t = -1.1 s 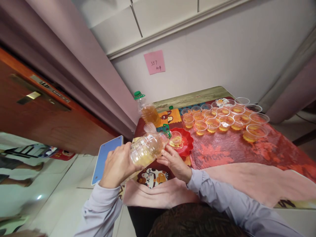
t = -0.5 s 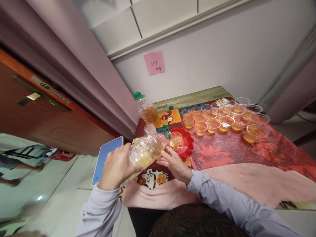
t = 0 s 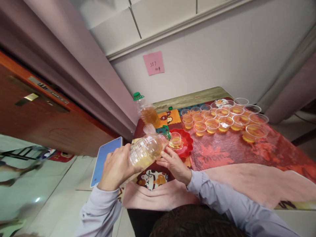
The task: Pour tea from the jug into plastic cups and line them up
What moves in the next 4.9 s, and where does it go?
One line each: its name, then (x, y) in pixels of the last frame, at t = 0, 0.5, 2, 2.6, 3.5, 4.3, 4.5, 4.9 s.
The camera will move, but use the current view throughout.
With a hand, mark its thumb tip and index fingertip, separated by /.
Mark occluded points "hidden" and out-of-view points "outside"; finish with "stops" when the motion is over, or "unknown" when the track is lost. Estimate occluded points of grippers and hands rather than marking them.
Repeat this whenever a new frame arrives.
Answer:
open clear jug with green handle: (146, 151) (147, 150) (136, 153) (136, 152) (138, 153) stops
clear plastic cup: (175, 140) (175, 140) (173, 141) (224, 134) (228, 127) (238, 132) stops
left hand: (140, 166)/(132, 151) (144, 165)/(135, 148) (149, 162)/(134, 155) (149, 162)/(133, 155) (149, 164)/(135, 156) stops
right hand: (161, 151)/(159, 146) (159, 149)/(158, 142) (170, 146)/(172, 135) (215, 138)/(223, 131) (215, 129)/(220, 121) (149, 132)/(149, 133) (149, 131)/(151, 132) (150, 131)/(150, 129)

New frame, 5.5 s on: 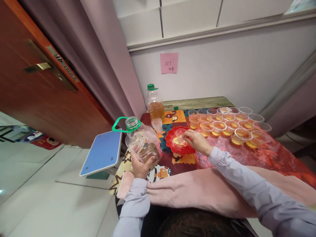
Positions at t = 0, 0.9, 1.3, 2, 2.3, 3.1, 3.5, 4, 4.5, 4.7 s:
open clear jug with green handle: (143, 143) (145, 140) (148, 139) (154, 136) stops
left hand: (153, 155)/(137, 146) (152, 152)/(136, 141) (144, 158)/(136, 135) (143, 149)/(143, 128) (142, 149)/(145, 128) stops
right hand: (184, 137)/(183, 140) (153, 149)/(159, 129) (159, 145)/(162, 136) (165, 141)/(165, 137) (165, 141)/(164, 138) (168, 140)/(163, 139) stops

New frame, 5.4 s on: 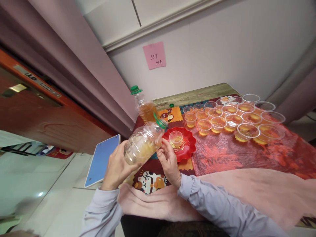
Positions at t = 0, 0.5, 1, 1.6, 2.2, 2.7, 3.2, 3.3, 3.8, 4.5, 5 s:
open clear jug with green handle: (143, 144) (131, 154) (130, 151) (131, 151) (132, 151) (133, 152) (135, 151) (134, 151) (134, 151) (133, 147) (145, 157)
clear plastic cup: (176, 140) (176, 140) (174, 139) (220, 135) (228, 135) stops
clear plastic cup: hidden hidden hidden hidden hidden (150, 129) (154, 127) (153, 127) (166, 125) (175, 143) (176, 141)
left hand: (143, 160)/(131, 142) (145, 161)/(124, 156) (146, 161)/(124, 155) (146, 161)/(125, 155) (146, 162)/(126, 156) (145, 163)/(125, 157) (146, 164)/(126, 157) (145, 164)/(126, 157) (146, 163)/(126, 157) (143, 163)/(125, 153) (143, 173)/(130, 154)
right hand: (157, 152)/(161, 139) (154, 153)/(151, 147) (171, 143)/(173, 131) (214, 136)/(221, 118) (219, 134)/(224, 121) (150, 132)/(148, 130) (152, 130)/(153, 131) (153, 131)/(153, 131) (165, 131)/(166, 133) (173, 144)/(173, 137) (163, 160)/(164, 147)

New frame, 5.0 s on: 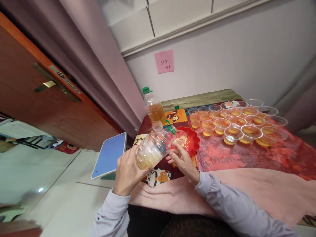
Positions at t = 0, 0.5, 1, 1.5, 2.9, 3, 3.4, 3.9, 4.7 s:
left hand: (149, 164)/(139, 146) (144, 163)/(140, 145) (145, 161)/(141, 143) (146, 159)/(142, 142) (148, 156)/(144, 137) (148, 155)/(143, 137) (148, 156)/(142, 139) (146, 157)/(141, 140) (146, 158)/(140, 140)

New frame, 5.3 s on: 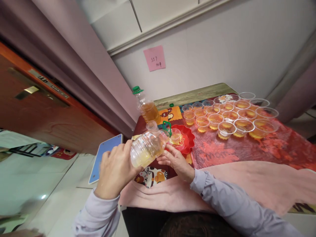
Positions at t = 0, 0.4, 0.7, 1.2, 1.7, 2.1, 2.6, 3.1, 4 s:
open clear jug with green handle: (148, 148) (135, 141) (130, 150) (131, 149) (131, 149) (131, 149) (131, 149) (134, 149) (133, 149)
clear plastic cup: (175, 137) (175, 137) (173, 138) (174, 137) (173, 134) (207, 133) stops
clear plastic cup: hidden hidden hidden hidden hidden hidden hidden (145, 127) (158, 120)
left hand: (139, 162)/(133, 144) (141, 151)/(126, 145) (140, 154)/(126, 151) (140, 152)/(123, 151) unknown
right hand: (163, 151)/(160, 145) (172, 141)/(170, 137) (176, 133)/(177, 126) (171, 139)/(174, 130) (168, 138)/(174, 128) (202, 136)/(208, 126) (205, 136)/(211, 127) (161, 130)/(159, 126) (161, 121)/(161, 121)

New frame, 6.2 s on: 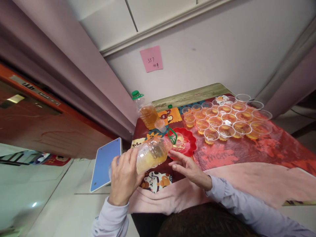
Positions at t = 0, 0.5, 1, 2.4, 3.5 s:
open clear jug with green handle: (151, 153) (150, 151) (149, 151) (149, 150) (141, 150)
left hand: (143, 165)/(139, 149) (140, 164)/(137, 147) (139, 163)/(137, 146) (138, 162)/(135, 144) (145, 163)/(128, 153)
right hand: (172, 166)/(168, 151) (173, 167)/(169, 152) (178, 166)/(174, 159) (180, 169)/(175, 162) (185, 159)/(182, 155)

